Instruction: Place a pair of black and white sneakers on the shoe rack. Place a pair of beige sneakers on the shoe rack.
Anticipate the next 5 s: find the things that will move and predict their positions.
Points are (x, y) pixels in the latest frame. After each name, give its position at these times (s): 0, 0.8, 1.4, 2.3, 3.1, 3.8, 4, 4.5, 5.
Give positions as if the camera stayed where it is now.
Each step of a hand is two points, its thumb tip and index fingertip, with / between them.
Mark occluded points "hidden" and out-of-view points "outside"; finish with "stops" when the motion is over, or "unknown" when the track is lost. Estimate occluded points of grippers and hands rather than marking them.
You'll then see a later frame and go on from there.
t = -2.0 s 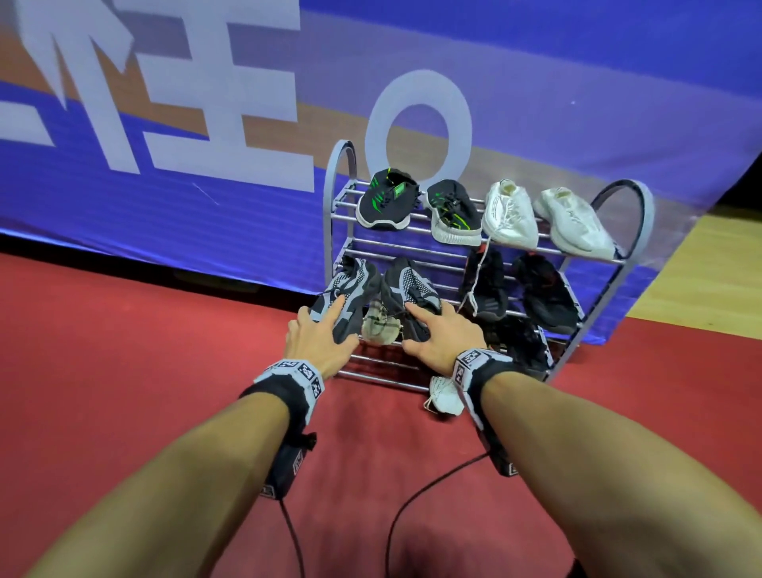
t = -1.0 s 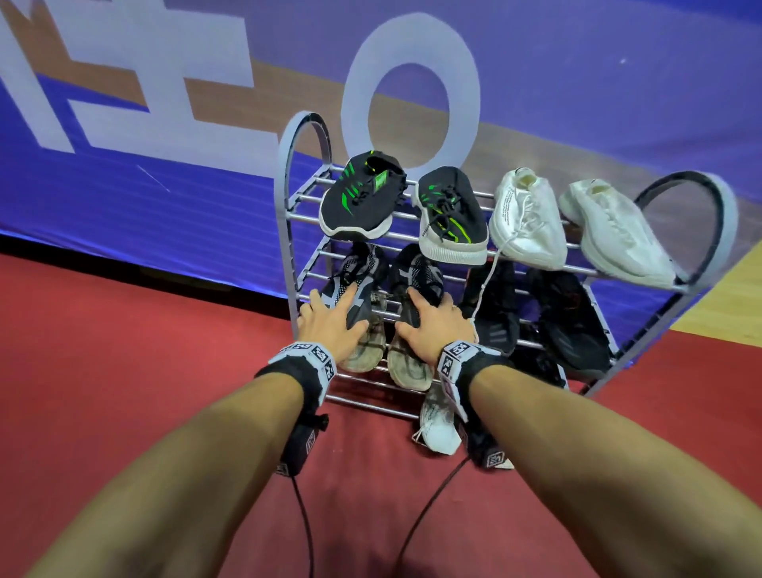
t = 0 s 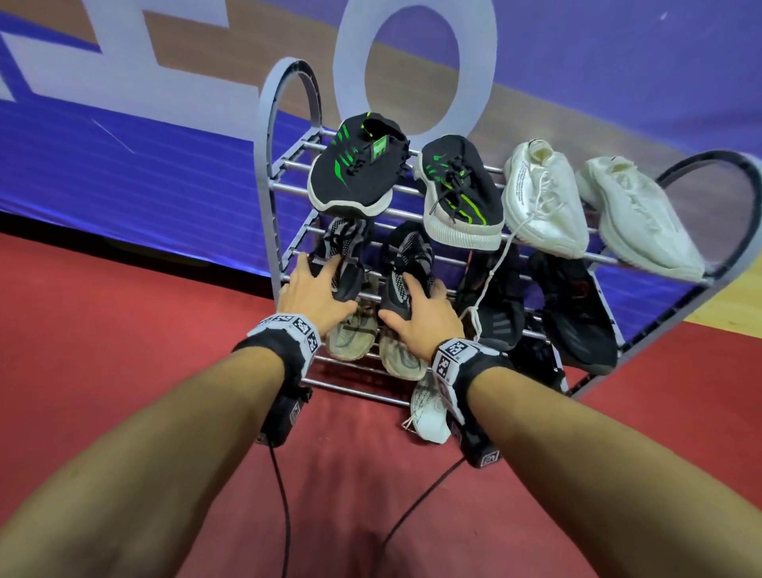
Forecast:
left hand: (353, 299)/(335, 254) (328, 320)/(314, 280) (391, 450)/(382, 387) outside outside outside outside outside outside
right hand: (381, 310)/(406, 272) (384, 330)/(408, 294) (467, 482)/(504, 416) outside outside outside outside outside outside

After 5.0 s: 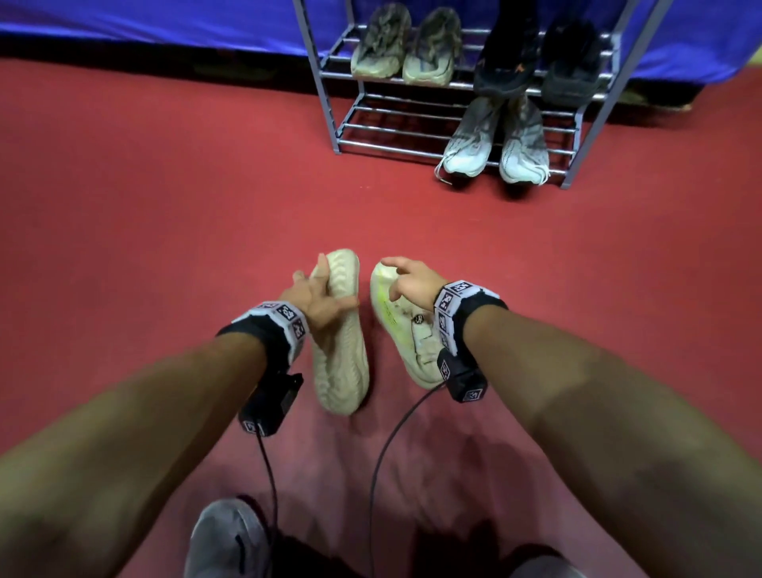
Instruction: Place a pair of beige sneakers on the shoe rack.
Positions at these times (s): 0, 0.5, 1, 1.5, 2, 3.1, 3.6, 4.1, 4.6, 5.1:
beige sneaker with lime stripe: (407, 324) (415, 338) (415, 338) (413, 318) (402, 317) (384, 289) (284, 161) (287, 118) (346, 117) (363, 108)
beige sneaker with lime stripe: (341, 331) (387, 268) (465, 258) (488, 297) (482, 307) (451, 290) (374, 170) (377, 124) (415, 129) (420, 121)
left hand: (356, 300)/(319, 255) (382, 214)/(346, 185) (431, 251)/(410, 225) (449, 321)/(428, 290) (430, 341)/(423, 307) (398, 329)/(405, 288) (334, 218)/(343, 178) (323, 167)/(334, 138) (357, 153)/(366, 131) (370, 140)/(381, 119)
right hand: (394, 297)/(380, 262) (387, 286)/(373, 268) (456, 278)/(474, 248) (487, 316)/(498, 286) (481, 342)/(485, 299) (444, 333)/(451, 287) (371, 229)/(388, 177) (362, 163)/(382, 126) (397, 164)/(409, 134) (405, 148)/(414, 120)

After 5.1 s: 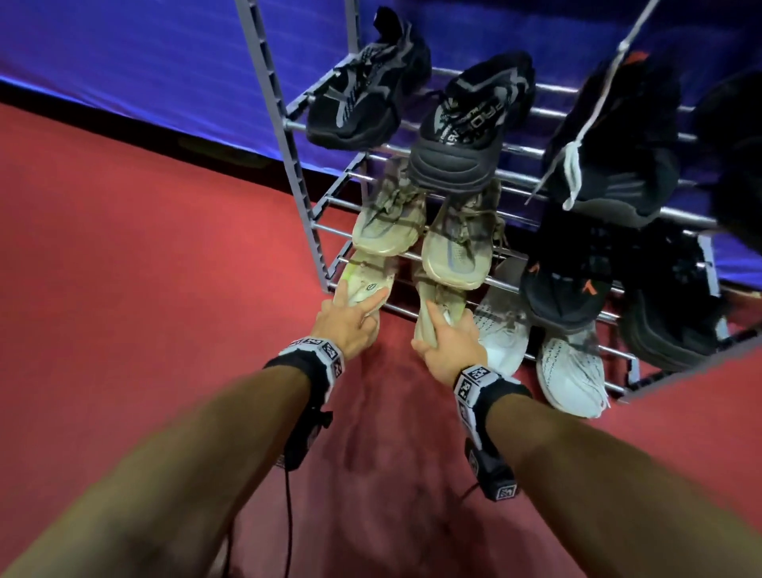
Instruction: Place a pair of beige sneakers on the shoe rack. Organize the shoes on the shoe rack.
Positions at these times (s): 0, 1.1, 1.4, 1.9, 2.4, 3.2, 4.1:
left hand: (368, 316)/(386, 287) (383, 315)/(377, 274) (376, 304)/(364, 252) (386, 151)/(345, 83) outside outside outside
right hand: (415, 337)/(430, 296) (411, 336)/(426, 317) (410, 351)/(430, 315) (441, 264)/(460, 204) outside outside outside

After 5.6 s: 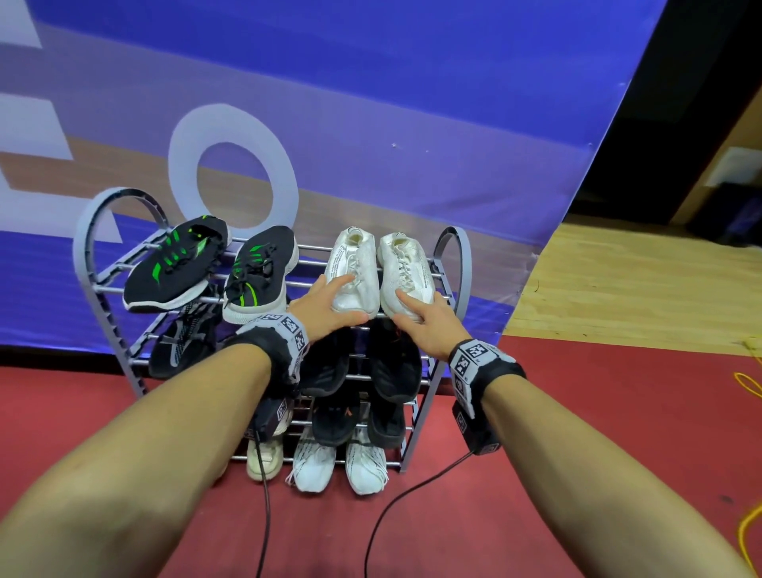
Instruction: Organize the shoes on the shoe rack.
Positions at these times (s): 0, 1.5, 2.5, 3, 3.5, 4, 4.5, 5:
shiny white sneaker with long lace: (354, 273) (339, 264) stops
black sneaker with green stripes: (177, 265) (172, 253) (168, 253) (170, 250) (230, 254) (221, 255) (176, 258) (166, 249)
black sneaker with green stripes: (261, 274) (258, 266) (261, 267) (296, 249) (343, 253) (342, 254) (342, 250) (274, 270)
left hand: (373, 315)/(356, 275) (206, 291)/(191, 252) (207, 297)/(174, 259) (210, 285)/(193, 266) (268, 288)/(252, 268) (279, 311)/(249, 268) (240, 311)/(220, 258) (229, 319)/(233, 225)
right hand: (393, 315)/(398, 291) (220, 316)/(254, 258) (211, 316)/(230, 271) (268, 292)/(270, 256) (313, 294)/(317, 261) (303, 302)/(315, 270) (315, 290)/(326, 252) (294, 327)/(269, 279)

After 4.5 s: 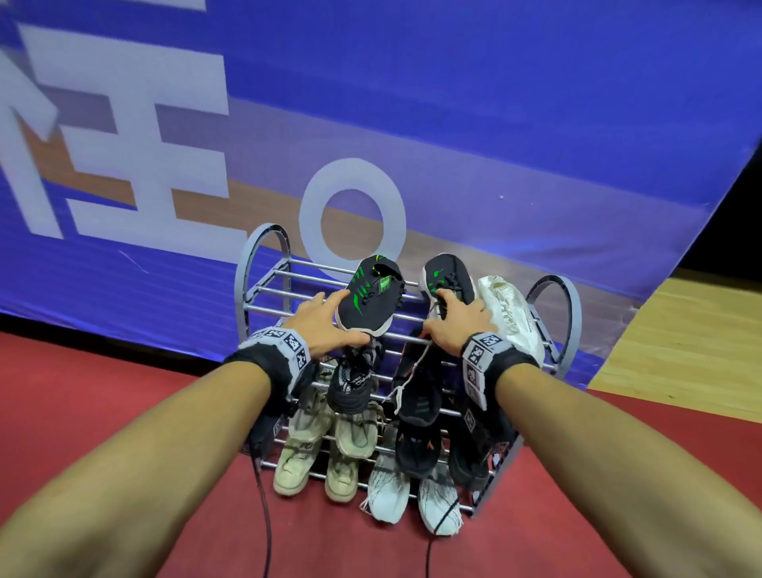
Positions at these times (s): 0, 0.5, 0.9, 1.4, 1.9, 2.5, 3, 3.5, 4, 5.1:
black sneaker with green stripes: (371, 296) (413, 296) (413, 296) (413, 296) (413, 296) (413, 296) (372, 297) (347, 288) (312, 284) (306, 274)
black sneaker with green stripes: (448, 290) (401, 305) (411, 337) (409, 328) (422, 318) (446, 312) (432, 316) (439, 316) (398, 310) (373, 294)
left hand: (374, 339)/(349, 290) (370, 346)/(375, 264) (370, 378)/(397, 295) (402, 371)/(395, 298) (397, 366)/(400, 289) (441, 362)/(415, 313) (383, 342)/(372, 305) (369, 331)/(354, 288) (335, 317)/(332, 290) (331, 312)/(315, 289)
right hand: (429, 326)/(438, 291) (430, 359)/(408, 315) (454, 384)/(410, 329) (446, 367)/(422, 299) (465, 336)/(448, 286) (452, 320)/(471, 307) (442, 336)/(444, 289) (455, 325)/(448, 294) (419, 305)/(407, 285) (334, 331)/(375, 293)

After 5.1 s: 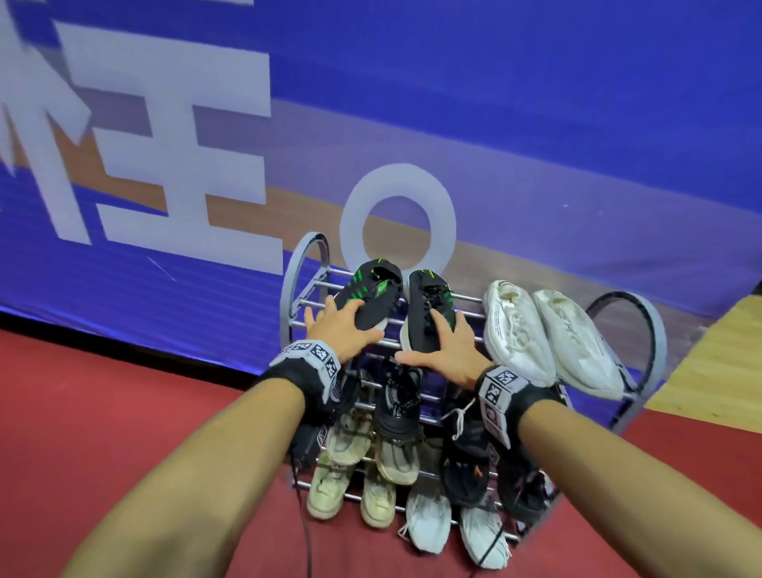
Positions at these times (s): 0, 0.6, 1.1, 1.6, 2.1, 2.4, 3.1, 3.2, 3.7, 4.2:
black and white patterned sneaker: (399, 403) (399, 403) (399, 403) (399, 403) (399, 403) (399, 403) (399, 403) (399, 403) (399, 403) (405, 380)
left hand: (384, 332)/(364, 305) (382, 352)/(363, 298) (387, 340)/(340, 288) (391, 337)/(356, 292) (380, 339)/(358, 293) (388, 343)/(361, 297) (356, 421)/(323, 364) (360, 427)/(329, 372) (356, 416)/(337, 371) (349, 410)/(335, 377)
right hand: (393, 355)/(428, 310) (402, 363)/(437, 305) (410, 370)/(434, 307) (414, 361)/(426, 303) (399, 357)/(434, 306) (399, 355)/(422, 309) (421, 424)/(437, 402) (413, 435)/(428, 406) (367, 427)/(397, 384) (371, 410)/(397, 385)

